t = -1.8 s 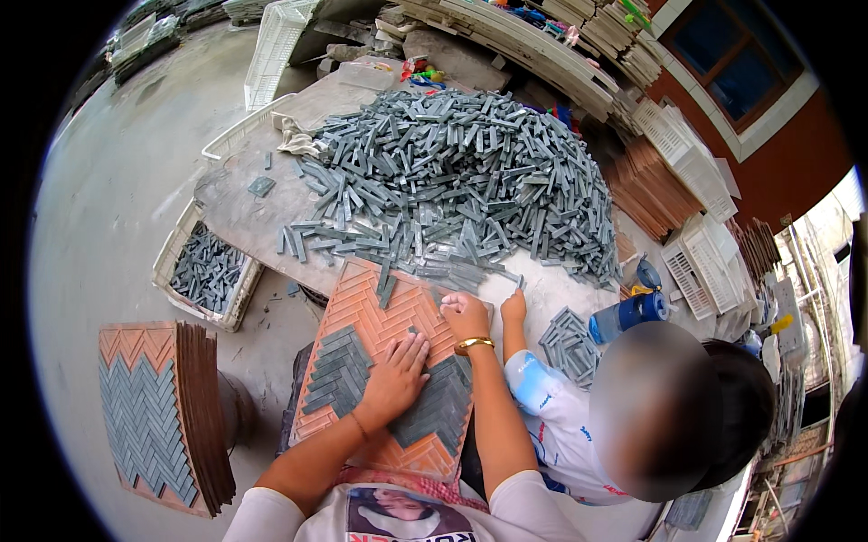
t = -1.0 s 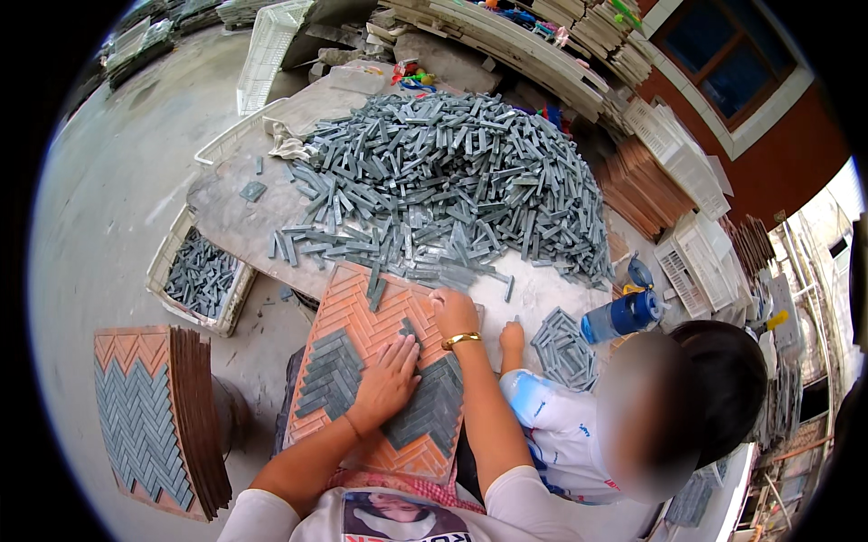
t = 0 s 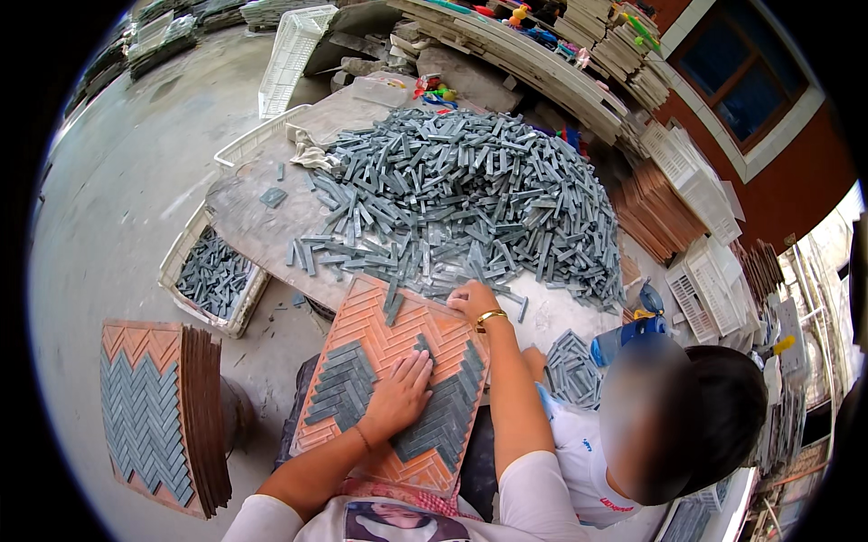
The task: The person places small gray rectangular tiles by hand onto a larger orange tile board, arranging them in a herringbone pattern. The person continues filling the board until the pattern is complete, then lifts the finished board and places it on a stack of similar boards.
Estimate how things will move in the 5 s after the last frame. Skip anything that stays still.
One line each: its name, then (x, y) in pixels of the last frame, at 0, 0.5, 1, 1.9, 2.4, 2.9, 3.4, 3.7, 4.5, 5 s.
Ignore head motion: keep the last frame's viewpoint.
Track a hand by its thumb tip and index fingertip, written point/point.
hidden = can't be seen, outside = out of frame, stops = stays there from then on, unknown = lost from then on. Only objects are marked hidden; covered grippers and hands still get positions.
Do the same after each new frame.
gray rectangular tile: (395, 310) (395, 310) (395, 310) (409, 308) (449, 373) (447, 366) (442, 370) hidden hidden hidden
gray rectangular tile: (445, 298) (443, 288) (428, 337) (427, 337) (427, 337) (427, 337) (429, 337) (428, 337) hidden hidden
gray rectangular tile: hidden hidden hidden hidden hidden hidden hidden hidden (473, 305) (469, 350)
right hand: (450, 304)/(451, 299) (444, 297)/(446, 289) (432, 345)/(438, 335) (409, 320)/(421, 309) (459, 376)/(459, 366) (446, 369)/(447, 363) (438, 371)/(444, 368) (455, 362)/(461, 360) (468, 307)/(474, 306) (475, 353)/(472, 351)

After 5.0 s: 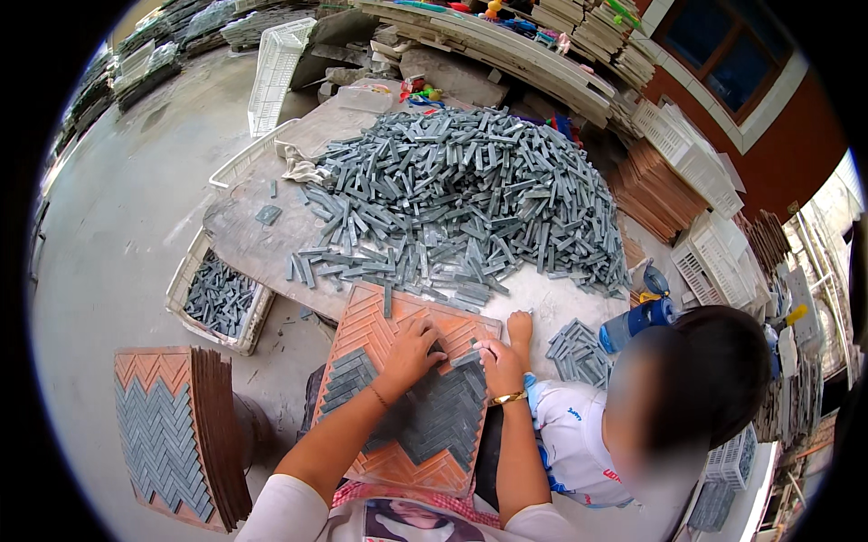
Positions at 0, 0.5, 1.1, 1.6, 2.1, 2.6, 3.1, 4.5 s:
gray rectangular tile: (476, 347) (460, 358) (461, 356) (463, 358) (453, 361) (482, 348) (476, 357) (441, 347)
left hand: (442, 356)/(441, 339) (433, 373)/(436, 354) unknown
right hand: (482, 350)/(479, 347) (469, 351)/(473, 345) (469, 359)/(467, 349) (468, 354)/(469, 349) (465, 359)/(461, 352) (489, 357)/(478, 353) (487, 358)/(481, 351) (436, 346)/(440, 339)

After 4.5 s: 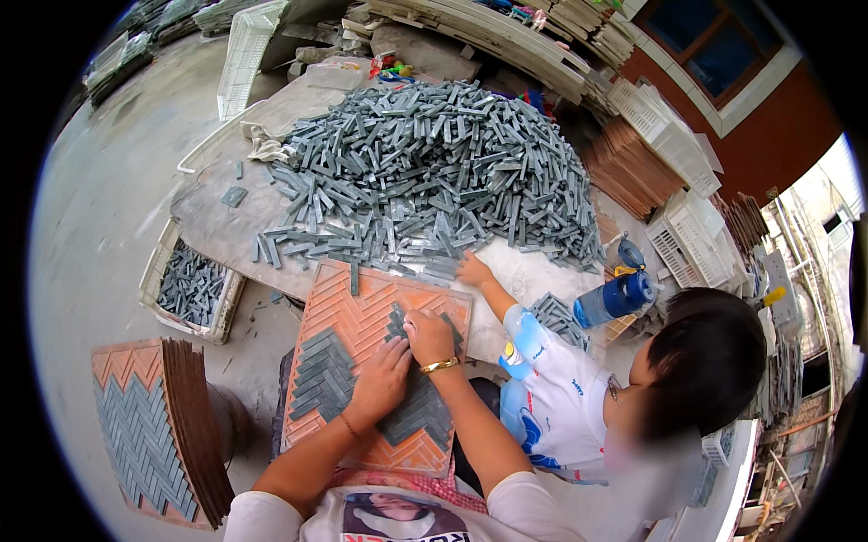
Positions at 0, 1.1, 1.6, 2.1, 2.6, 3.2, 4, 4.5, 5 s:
gray rectangular tile: (355, 279) (355, 279) (355, 279) (355, 279) (355, 279) (355, 279) (355, 279) (355, 279) (357, 323)
gray rectangular tile: (411, 325) (430, 327) (426, 331) hidden hidden hidden hidden hidden hidden
gray rectangular tile: hidden hidden hidden (457, 255) (447, 265) (440, 311) (434, 318) hidden hidden
left hand: (405, 369)/(410, 351) (410, 356)/(408, 323) (411, 355)/(412, 325) (414, 359)/(418, 340) (413, 358)/(419, 340) (414, 357)/(420, 340) (415, 357)/(420, 340) (416, 361)/(420, 342) (434, 398)/(437, 372)
right hand: (406, 325)/(409, 318) (444, 323)/(442, 313) (432, 327)/(432, 319) (450, 257)/(459, 250) (451, 259)/(460, 256) (453, 306)/(452, 297) (445, 305)/(450, 300) (382, 289)/(391, 285) (373, 335)/(375, 320)

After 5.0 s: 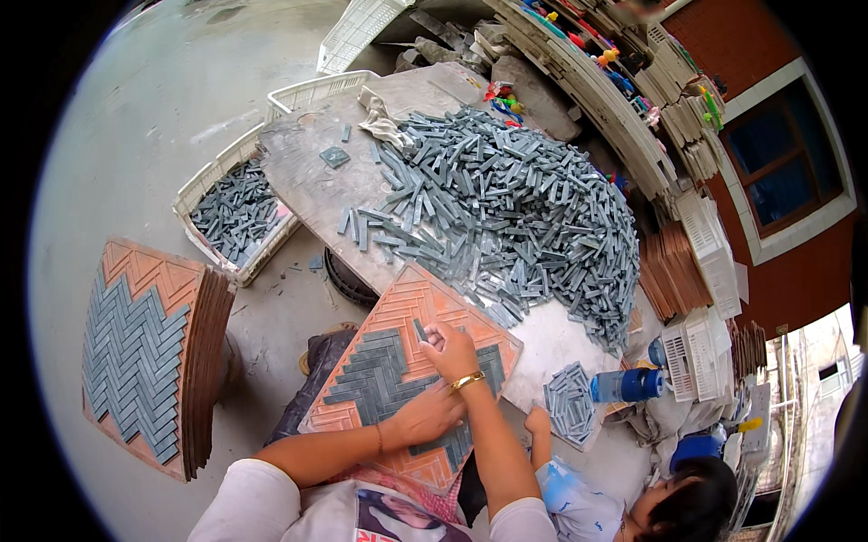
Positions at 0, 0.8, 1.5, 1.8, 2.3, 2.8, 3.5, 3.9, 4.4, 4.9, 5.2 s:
gray rectangular tile: hidden hidden (442, 285) (424, 308) (416, 318) (409, 333) stops
small bunch of gray tiles: (354, 226) (354, 226) (354, 226) (354, 226) (354, 226) (354, 226) (349, 226) (365, 255) (388, 297) (438, 385) (437, 416)
left hand: (458, 420)/(469, 398) (400, 391)/(404, 352) (406, 367)/(407, 352) (403, 368)/(407, 349) (388, 366)/(394, 336) (386, 367)/(392, 336) (356, 248)/(346, 234) (349, 232)/(338, 218) (377, 289)/(384, 294) (423, 379)/(433, 389) (432, 417)/(438, 419)
right hand: (420, 345)/(426, 331) (429, 306)/(429, 295) (445, 293)/(441, 286) (426, 319)/(428, 311) (422, 329)/(423, 318) (416, 342)/(416, 329) (435, 405)/(439, 393) (451, 450)/(454, 444) (449, 446)/(452, 439) (447, 428)/(456, 414) (439, 408)/(447, 393)

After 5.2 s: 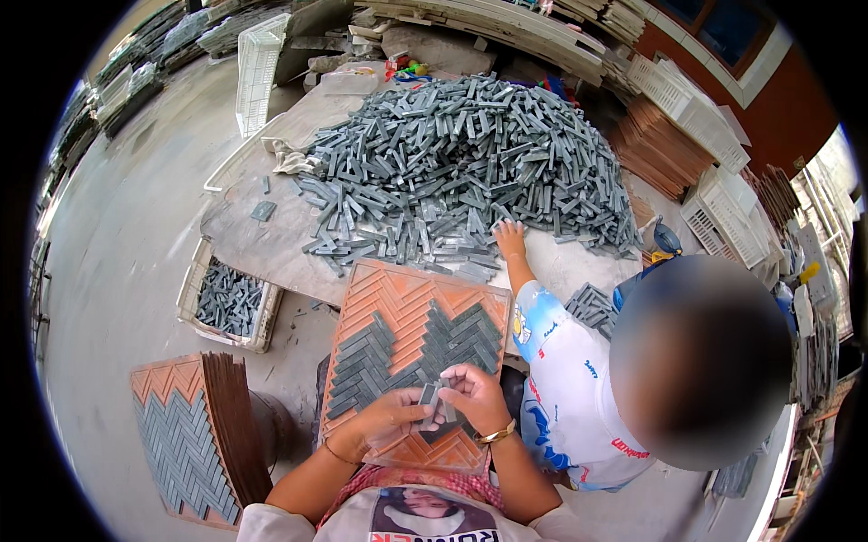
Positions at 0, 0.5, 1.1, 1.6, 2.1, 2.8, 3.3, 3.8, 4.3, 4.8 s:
small bunch of gray tiles: (433, 402) (431, 419) (409, 409) (348, 394) (400, 395) (400, 405) (407, 402) (404, 403) (414, 361) (414, 357)
left hand: (429, 405)/(441, 404) (420, 422)/(440, 409) (396, 412)/(410, 403) (337, 389)/(369, 380) (389, 409)/(404, 393) (382, 404)/(397, 404) (384, 409)/(402, 400) (380, 408)/(394, 402) (371, 409)/(376, 396) (408, 406)/(401, 372)
right hand: (441, 392)/(445, 374) (448, 400)/(446, 393) (427, 400)/(428, 393) (343, 396)/(335, 366) (394, 394)/(401, 384) (419, 400)/(423, 401) (424, 392)/(423, 388) (419, 403)/(416, 390) (423, 362)/(418, 348) (413, 341)/(414, 332)

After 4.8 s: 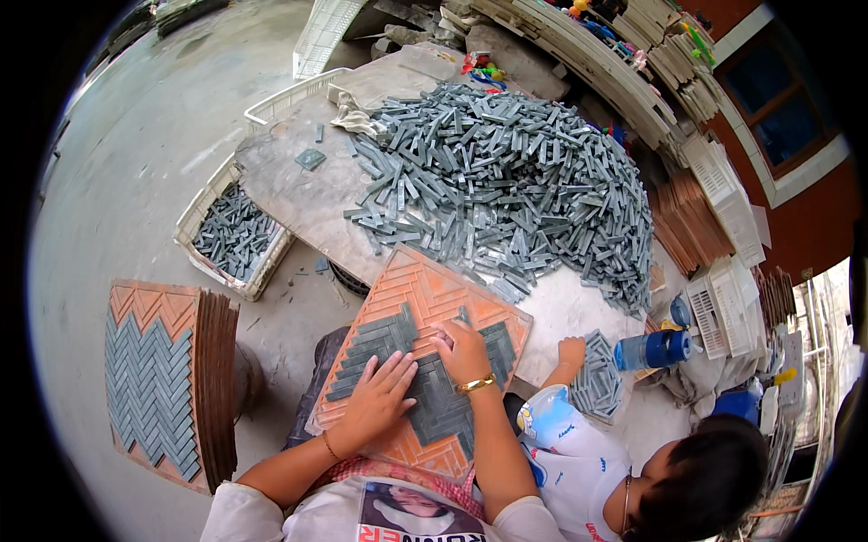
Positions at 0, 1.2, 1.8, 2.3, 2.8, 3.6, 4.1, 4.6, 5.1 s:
gray rectangular tile: hidden hidden hidden (481, 269) (465, 261) (432, 338) (444, 335) stops
gray rectangular tile: hidden hidden hidden hidden hidden hidden (515, 277) (504, 265) (448, 324)
left hand: (409, 401)/(414, 366) (416, 401)/(418, 366) (412, 401)/(417, 366) (432, 390)/(432, 351) stops
right hand: (432, 339)/(435, 330) (444, 339)/(446, 335) (443, 343)/(448, 336) (479, 270)/(482, 269) (459, 263)/(468, 260) (442, 336)/(442, 328) (510, 281)/(512, 277) (499, 260)/(504, 257) (459, 311)/(459, 311)

